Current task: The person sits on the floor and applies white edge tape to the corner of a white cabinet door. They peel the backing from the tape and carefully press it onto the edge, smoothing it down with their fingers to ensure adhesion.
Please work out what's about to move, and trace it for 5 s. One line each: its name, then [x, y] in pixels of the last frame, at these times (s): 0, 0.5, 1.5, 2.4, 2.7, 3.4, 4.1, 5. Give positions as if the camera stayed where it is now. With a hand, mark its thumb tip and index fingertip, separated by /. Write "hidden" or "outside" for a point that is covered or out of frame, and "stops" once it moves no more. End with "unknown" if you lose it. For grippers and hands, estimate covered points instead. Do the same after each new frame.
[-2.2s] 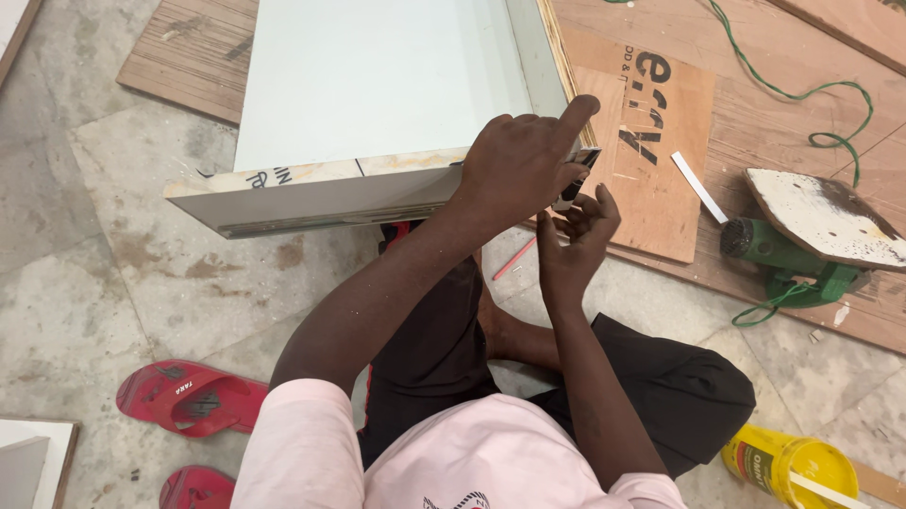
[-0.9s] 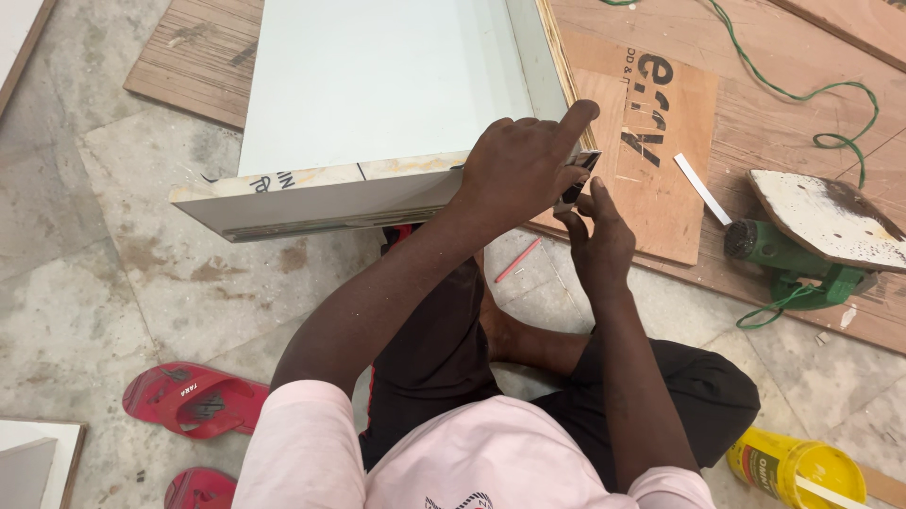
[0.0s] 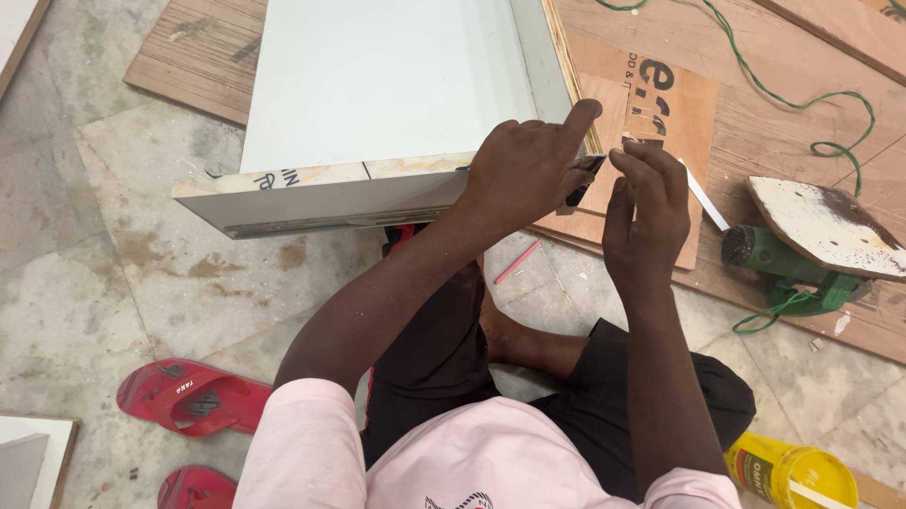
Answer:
right hand: [623, 179]/[615, 155] [637, 164]/[618, 154] [632, 164]/[609, 144] [605, 212]/[642, 181] [591, 210]/[619, 169] [580, 203]/[604, 159] [604, 188]/[604, 157] [611, 165]/[596, 151]

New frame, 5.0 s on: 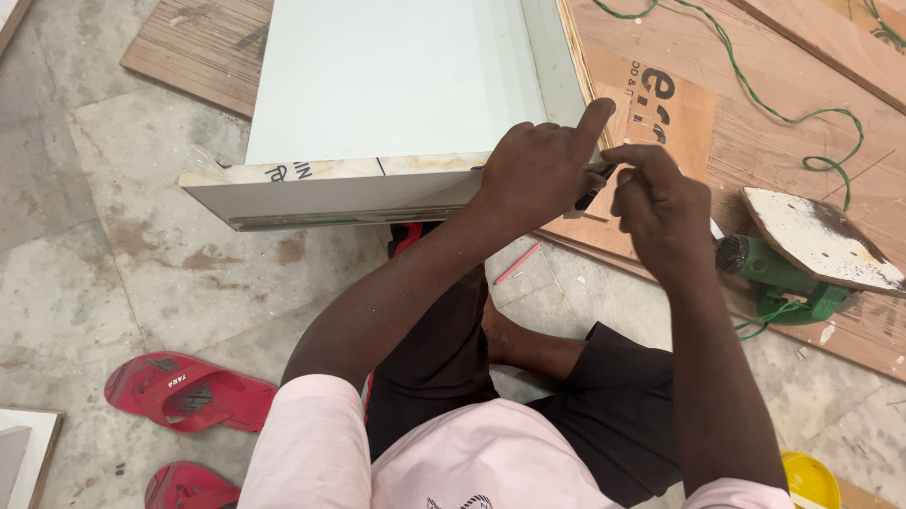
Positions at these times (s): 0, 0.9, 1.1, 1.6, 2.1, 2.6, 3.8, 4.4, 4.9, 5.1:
small glossy dark edge piece: [592, 188] [592, 188] [592, 188] [588, 189] [589, 195] [578, 193] stops
left hand: [600, 183]/[599, 102] [600, 184]/[599, 106] [601, 185]/[598, 106] [598, 180]/[596, 106] [597, 188]/[595, 114] [582, 191]/[587, 117] stops
right hand: [626, 172]/[612, 157] [644, 161]/[632, 148] [630, 177]/[620, 160] [610, 202]/[602, 162] [635, 175]/[623, 160] [561, 224]/[588, 182] [563, 212]/[590, 181] [554, 224]/[582, 190] [564, 208]/[592, 176] [567, 200]/[598, 167]

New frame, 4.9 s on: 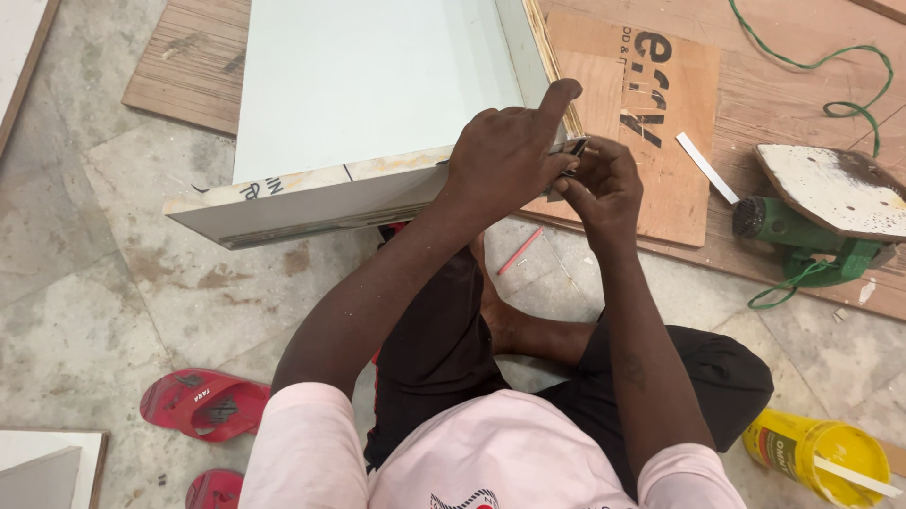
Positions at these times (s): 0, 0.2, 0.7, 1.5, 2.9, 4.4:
left hand: [572, 165]/[565, 86] [573, 164]/[564, 87] [573, 164]/[563, 88] [573, 148]/[558, 75] [574, 144]/[587, 71] [573, 146]/[581, 75]

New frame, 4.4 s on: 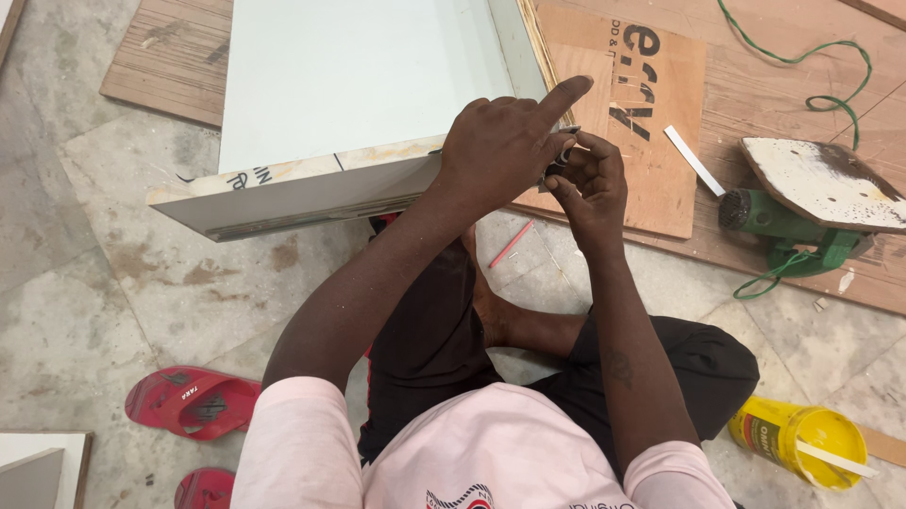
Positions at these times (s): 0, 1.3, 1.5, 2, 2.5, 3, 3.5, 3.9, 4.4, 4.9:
left hand: [565, 142]/[573, 71] [565, 157]/[559, 62] [565, 154]/[557, 56] [564, 147]/[550, 58] [561, 159]/[549, 64] [558, 158]/[549, 69] [559, 162]/[549, 75] [557, 160]/[549, 78] [557, 165]/[551, 85] [559, 176]/[559, 71]
right hand: [547, 177]/[577, 136] [551, 175]/[585, 128] [580, 167]/[596, 124] [599, 142]/[581, 120] [625, 139]/[634, 104] [571, 208]/[565, 184] [562, 234]/[564, 203] [558, 236]/[567, 201] [576, 228]/[581, 194] [581, 235]/[589, 202]

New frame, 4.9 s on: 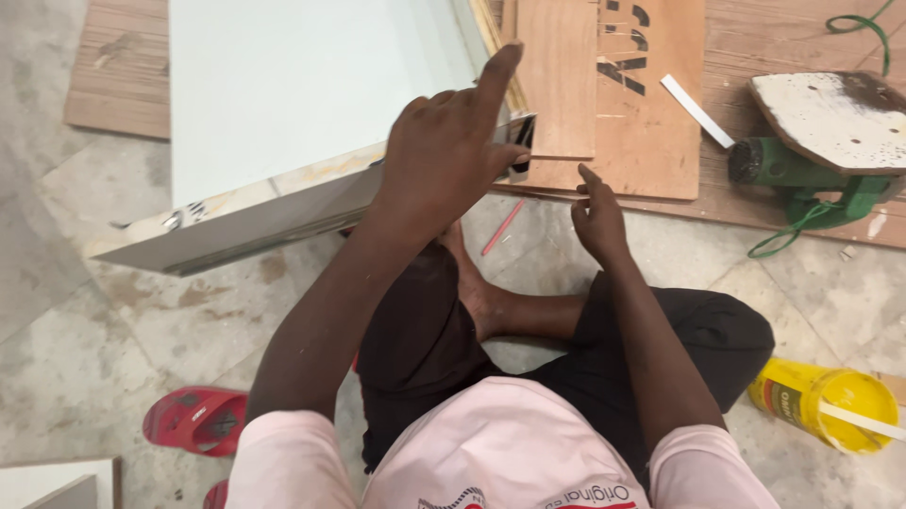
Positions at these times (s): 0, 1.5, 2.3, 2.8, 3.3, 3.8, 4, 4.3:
roll of masking tape: hidden hidden hidden hidden [655, 209] [648, 207] [638, 201] [645, 192]
left hand: [526, 162]/[505, 41] [560, 317]/[557, 263] [555, 313]/[553, 264] [570, 277]/[555, 274] [592, 255]/[594, 242] [637, 282]/[636, 222] [636, 254]/[637, 210] [628, 250]/[627, 223]
right hand: [577, 203]/[583, 166] [480, 195]/[481, 160] [477, 179]/[472, 169] [481, 202]/[483, 196] [671, 250]/[682, 238] [685, 239]/[680, 221] [644, 254]/[653, 239] [665, 239]/[670, 216]

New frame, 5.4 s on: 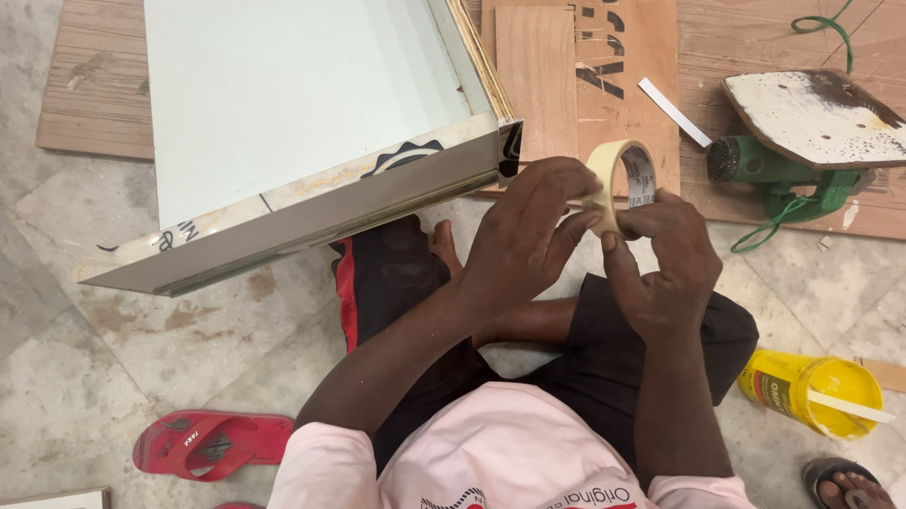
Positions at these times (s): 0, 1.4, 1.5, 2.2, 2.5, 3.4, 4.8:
roll of masking tape: [620, 185] [591, 130] [589, 131] [586, 140] [593, 123] [584, 99] [577, 138]
left hand: [595, 216]/[592, 193] [493, 176]/[481, 164] [491, 174]/[480, 170] [492, 163]/[476, 157] [496, 166]/[479, 159] [488, 156]/[466, 152] [494, 148]/[468, 146]
right hand: [607, 231]/[619, 220] [536, 185]/[542, 161] [530, 182]/[545, 164] [524, 169]/[547, 174] [526, 154]/[552, 155] [534, 144]/[544, 119] [529, 171]/[551, 171]

